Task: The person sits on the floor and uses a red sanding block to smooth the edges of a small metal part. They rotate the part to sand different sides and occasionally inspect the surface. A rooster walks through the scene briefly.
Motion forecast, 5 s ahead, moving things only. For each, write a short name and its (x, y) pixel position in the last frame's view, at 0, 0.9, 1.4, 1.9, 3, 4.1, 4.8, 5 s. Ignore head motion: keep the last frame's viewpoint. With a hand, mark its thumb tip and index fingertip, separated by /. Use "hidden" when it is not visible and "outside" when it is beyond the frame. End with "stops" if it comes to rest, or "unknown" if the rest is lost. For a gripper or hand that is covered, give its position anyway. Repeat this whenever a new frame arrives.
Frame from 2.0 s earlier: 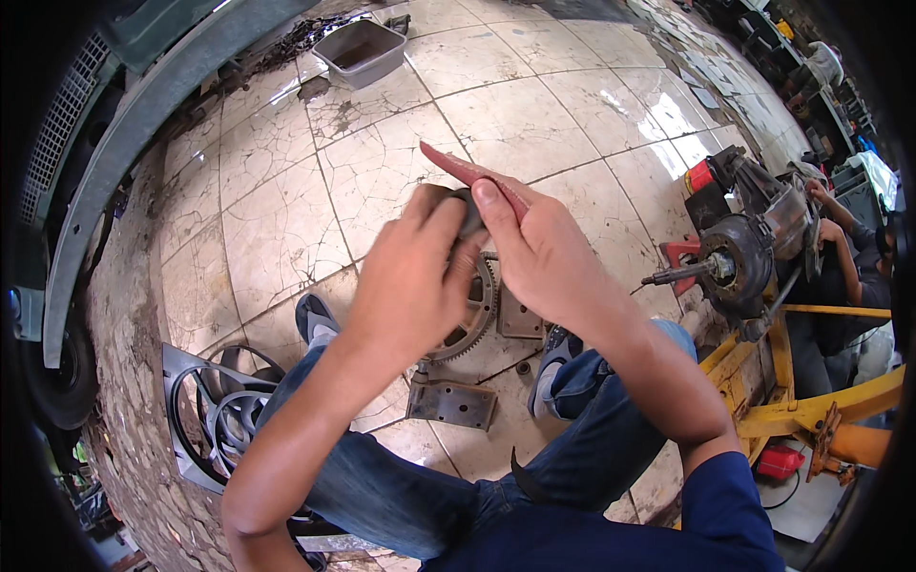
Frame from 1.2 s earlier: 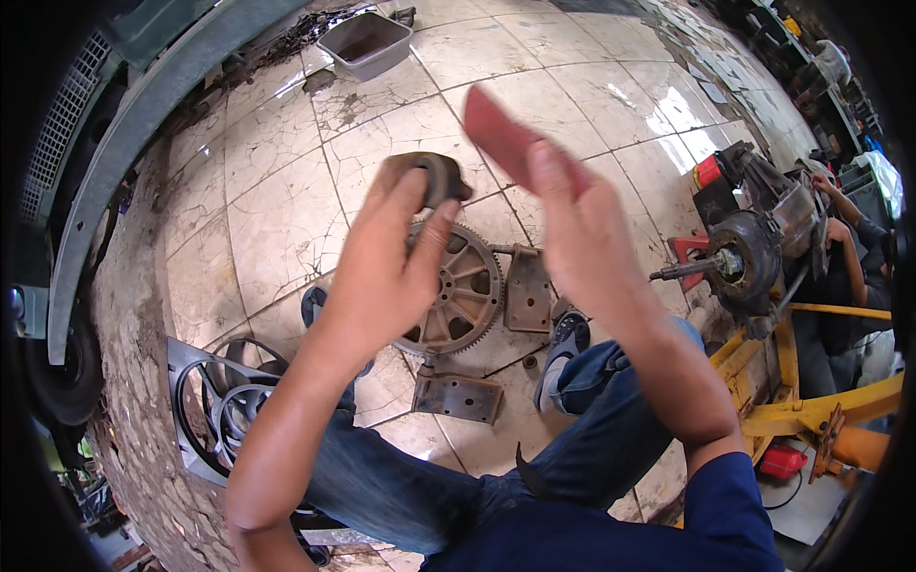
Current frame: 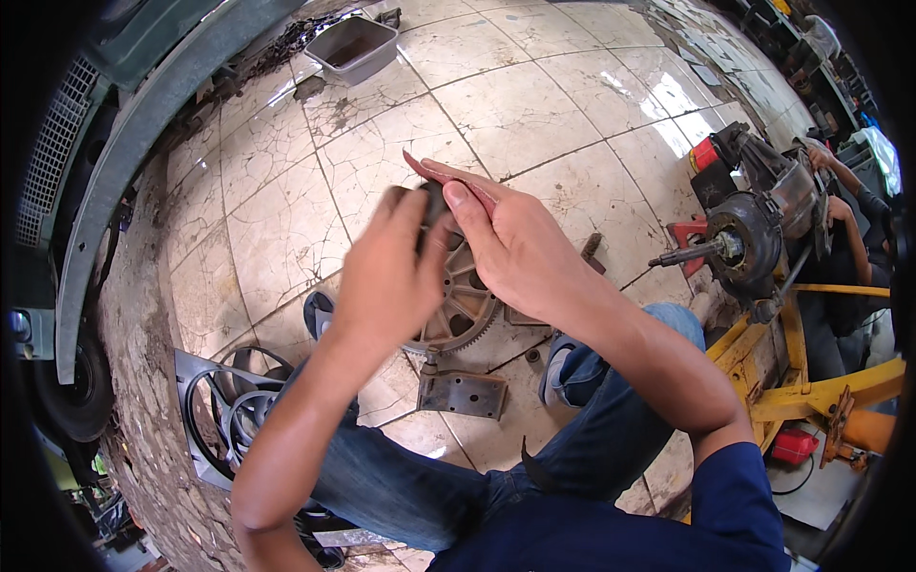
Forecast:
small dark metal part: (431, 202) (433, 182) (423, 194) (424, 191) (458, 203) (433, 188) (438, 199) (453, 209)
left hand: (445, 221)/(430, 205) (440, 199)/(425, 187) (440, 214)/(426, 212) (430, 208)/(422, 204) (458, 221)/(447, 214) (446, 204)/(430, 207) (449, 217)/(441, 215) (458, 224)/(449, 221)
right hand: (451, 187)/(432, 173) (455, 173)/(437, 170) (448, 185)/(438, 176) (453, 182)/(438, 177) (467, 173)/(438, 173) (452, 197)/(450, 160) (458, 197)/(451, 178) (459, 191)/(451, 177)

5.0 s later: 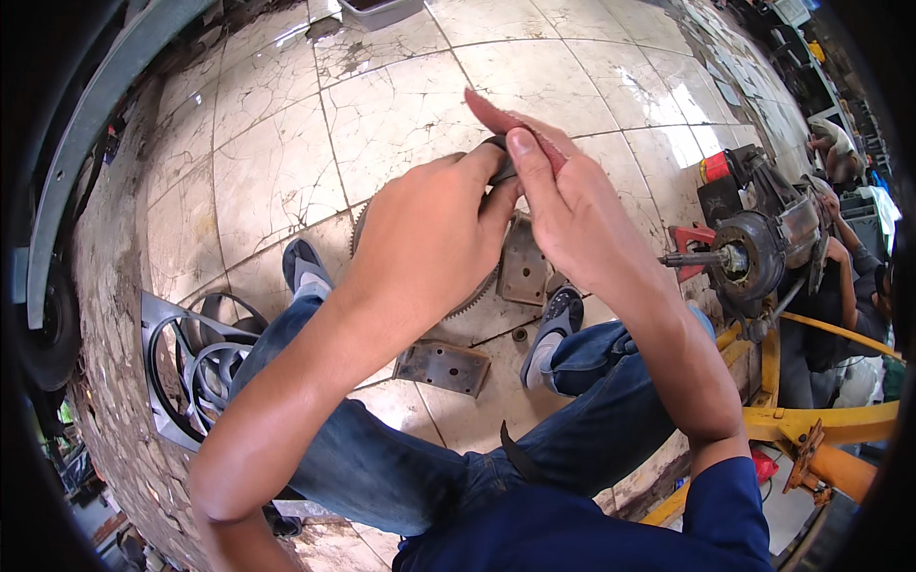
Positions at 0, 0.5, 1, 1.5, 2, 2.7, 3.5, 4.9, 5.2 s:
red sandpaper sheet: (508, 124) (509, 129) (490, 130) (488, 104) (509, 101) (531, 110) (487, 146) (510, 138) (512, 117)
small dark metal part: (497, 159) (476, 138) (466, 144) (484, 137) (485, 131) (486, 137) (460, 144) (525, 183) (515, 161)
left hand: (502, 176)/(487, 172) (485, 162)/(472, 164) (475, 162)/(465, 159) (487, 152)/(475, 149) (496, 155)/(489, 155) (500, 159)/(491, 159) (471, 159)/(459, 157) (512, 195)/(501, 185) (510, 188)/(498, 160)
right hand: (516, 138)/(496, 124) (503, 142)/(492, 118) (492, 145)/(476, 110) (500, 123)/(476, 96) (528, 121)/(499, 123) (537, 140)/(506, 94) (501, 168)/(492, 128) (532, 132)/(506, 149) (537, 125)/(508, 140)

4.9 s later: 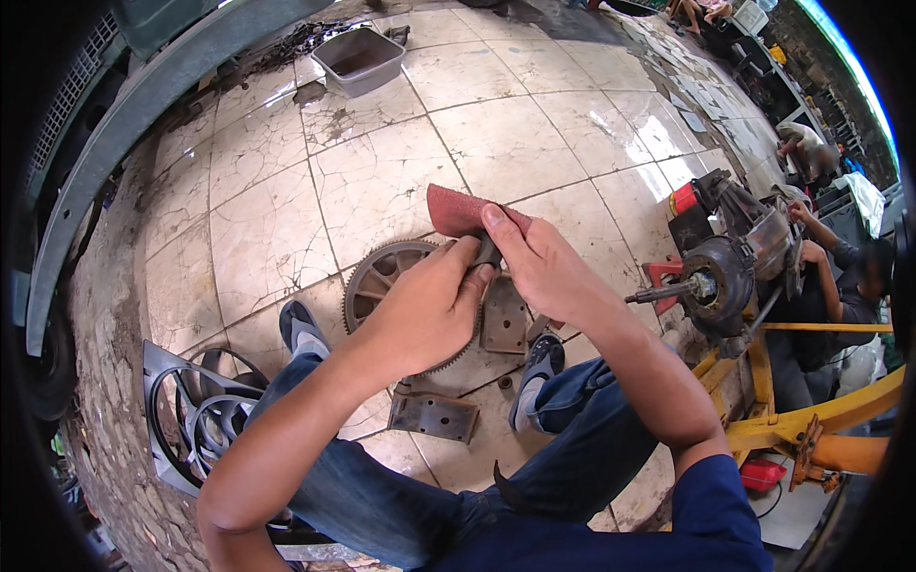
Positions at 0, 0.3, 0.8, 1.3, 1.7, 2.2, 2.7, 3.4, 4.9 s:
red sandpaper sheet: (469, 213) (469, 195) (491, 184) (482, 197) (480, 201) (463, 216) (454, 210) (457, 207) (463, 201)
small dark metal part: (484, 250) (474, 233) (465, 237) (436, 218) (440, 216) (443, 226) (442, 228) (457, 234) (444, 219)
left hand: (473, 262)/(464, 253) (471, 257)/(461, 233) (478, 257)/(471, 252) (446, 237)/(452, 223) (444, 240)/(449, 226) (446, 248)/(434, 228) (447, 246)/(435, 239) (460, 257)/(447, 242) (452, 242)/(438, 234)
right hand: (485, 209)/(468, 221) (487, 203)/(469, 214) (503, 198)/(477, 175) (491, 211)/(463, 173) (481, 220)/(456, 177) (465, 225)/(452, 207) (464, 220)/(450, 216) (474, 214)/(457, 216) (479, 206)/(456, 212)

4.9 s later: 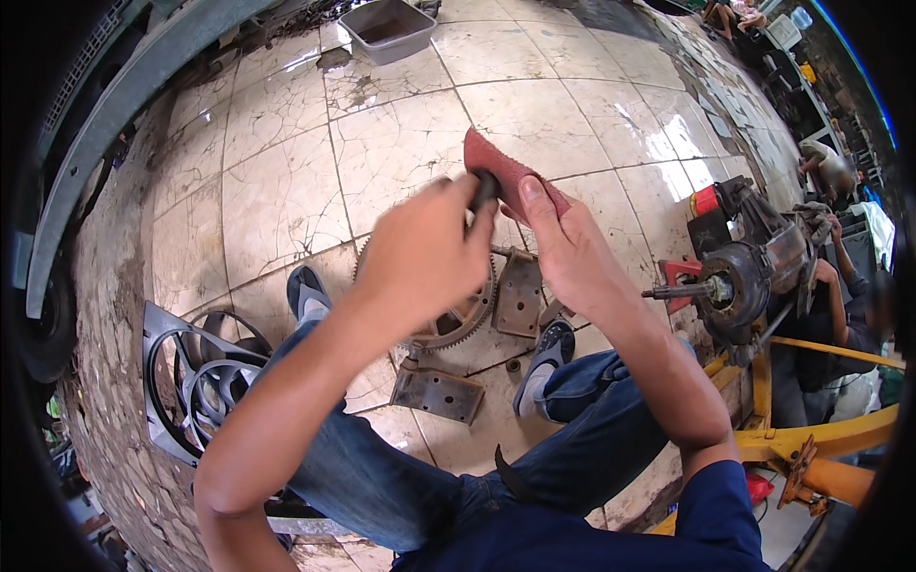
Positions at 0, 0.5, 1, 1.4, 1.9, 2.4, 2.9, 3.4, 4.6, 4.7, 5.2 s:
red sandpaper sheet: (504, 172) (506, 165) (522, 162) (506, 165) (493, 173) (490, 171) (490, 168) (495, 172) (527, 171) (580, 152) (542, 175)
small dark metal part: (482, 189) (493, 191) (503, 197) (479, 190) (485, 206) (467, 177) (472, 186) (487, 201) (455, 163) (463, 170) (479, 170)
left hand: (489, 213)/(473, 204) (495, 215)/(480, 205) (508, 221)/(501, 215) (482, 203)/(467, 186) (488, 213)/(470, 201) (475, 200)/(460, 187) (480, 207)/(464, 194) (490, 212)/(473, 198) (474, 182)/(461, 185) (476, 190)/(466, 189) (484, 194)/(479, 190)
right hand: (523, 178)/(494, 183) (520, 183)/(499, 186) (548, 162)/(502, 164) (508, 187)/(492, 164) (506, 187)/(489, 187) (504, 182)/(488, 186) (503, 190)/(485, 184) (506, 185)/(488, 174) (544, 189)/(523, 176) (596, 166)/(570, 158) (540, 197)/(524, 144)

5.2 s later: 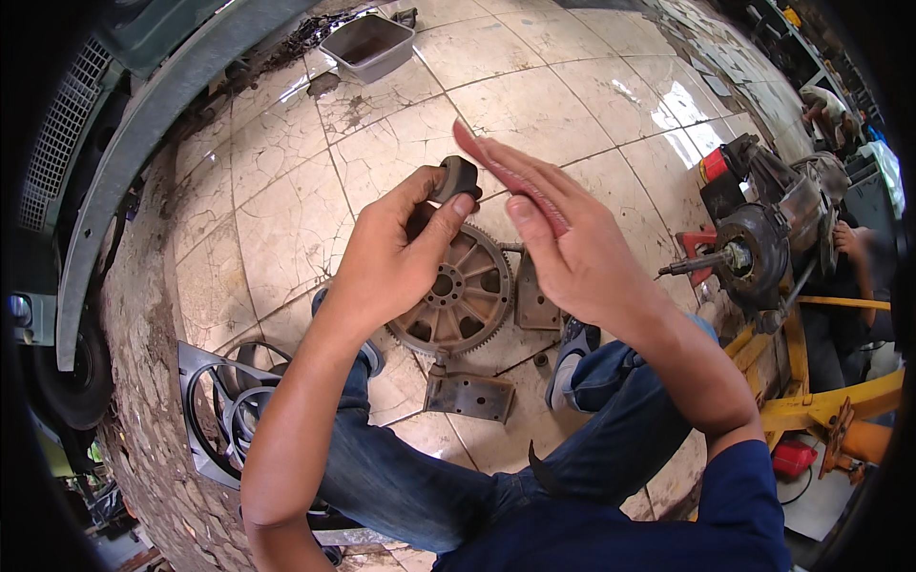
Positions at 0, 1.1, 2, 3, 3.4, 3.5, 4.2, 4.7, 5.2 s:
red sandpaper sheet: (510, 176) (475, 178) (470, 189) (470, 190) (471, 189) (472, 189) (474, 184) (472, 174) (489, 167)
small dark metal part: (455, 180) (472, 223) (455, 214) (467, 231) (468, 220) (447, 200) (470, 212) (469, 208) (454, 180)
left hand: (463, 203)/(460, 199) (480, 222)/(474, 219) (477, 214)/(476, 234) (473, 228)/(469, 226) (469, 220)/(461, 217) (464, 209)/(459, 211) (481, 221)/(475, 225) (475, 218)/(468, 217) (467, 202)/(463, 201)
right hand: (510, 199)/(488, 148) (482, 191)/(478, 200) (481, 195)/(478, 225) (479, 197)/(480, 218) (482, 196)/(478, 217) (484, 198)/(469, 200) (487, 192)/(479, 201) (485, 188)/(476, 207) (503, 184)/(486, 184)

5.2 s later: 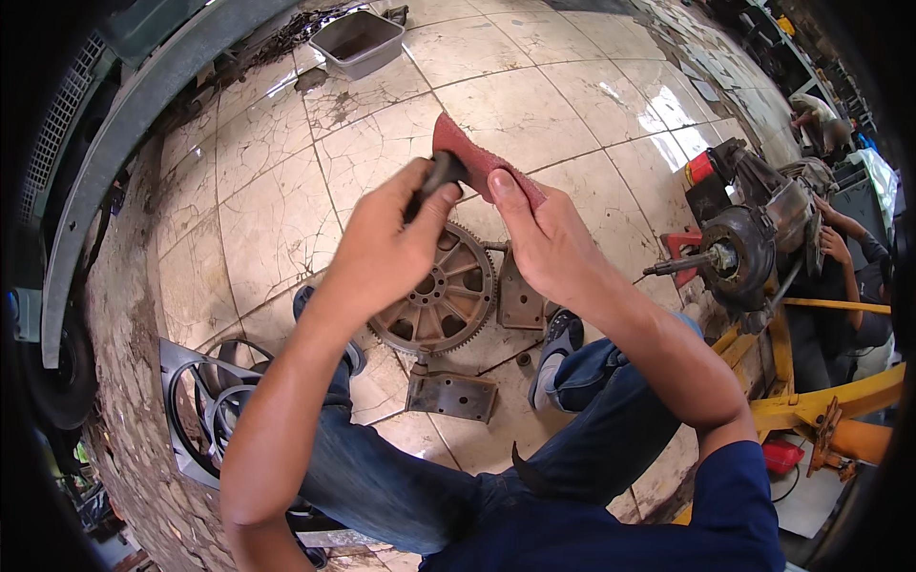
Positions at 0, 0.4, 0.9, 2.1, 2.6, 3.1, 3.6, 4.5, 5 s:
red sandpaper sheet: (477, 160) (484, 163) (491, 152) (456, 180) (461, 177) (460, 170) (475, 158) (467, 175) (460, 174)
small dark metal part: (441, 173) (438, 178) (441, 181) (453, 215) (445, 197) (455, 196) (465, 195) (431, 174) (444, 198)
left hand: (454, 195)/(449, 194) (443, 192)/(447, 198) (453, 199)/(458, 188) (462, 222)/(450, 216) (460, 214)/(444, 211) (460, 210)/(445, 210) (475, 210)/(468, 215) (447, 192)/(436, 185) (450, 206)/(438, 200)
right hand: (491, 177)/(473, 178) (498, 175)/(476, 176) (505, 169)/(482, 157) (464, 193)/(455, 183) (475, 188)/(456, 173) (475, 186)/(463, 178) (494, 166)/(467, 173) (468, 186)/(459, 179) (464, 187)/(454, 174)

